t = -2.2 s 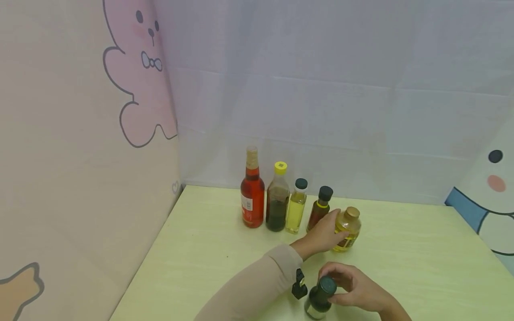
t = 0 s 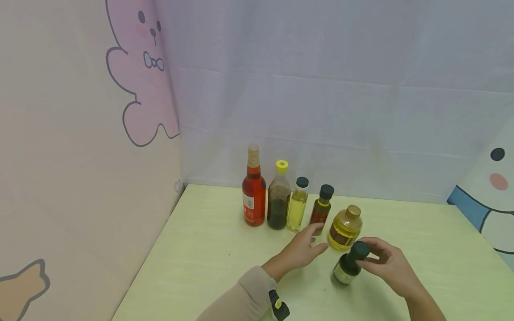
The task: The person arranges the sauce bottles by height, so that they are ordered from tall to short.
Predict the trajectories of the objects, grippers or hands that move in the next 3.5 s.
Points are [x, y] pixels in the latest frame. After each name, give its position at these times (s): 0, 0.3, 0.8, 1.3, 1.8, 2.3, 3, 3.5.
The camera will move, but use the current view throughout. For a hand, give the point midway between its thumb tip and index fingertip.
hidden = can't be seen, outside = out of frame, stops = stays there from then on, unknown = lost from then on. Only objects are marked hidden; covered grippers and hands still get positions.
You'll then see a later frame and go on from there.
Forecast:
small dark green bottle: [349, 265] [356, 259] [361, 254] [369, 244] [372, 240] stops
left hand: [326, 234] [324, 236] [326, 238] [324, 242] [311, 246] [302, 249] unknown
right hand: [356, 252] [363, 246] [369, 241] [378, 231] [380, 226] [380, 225] [382, 227] [377, 237]

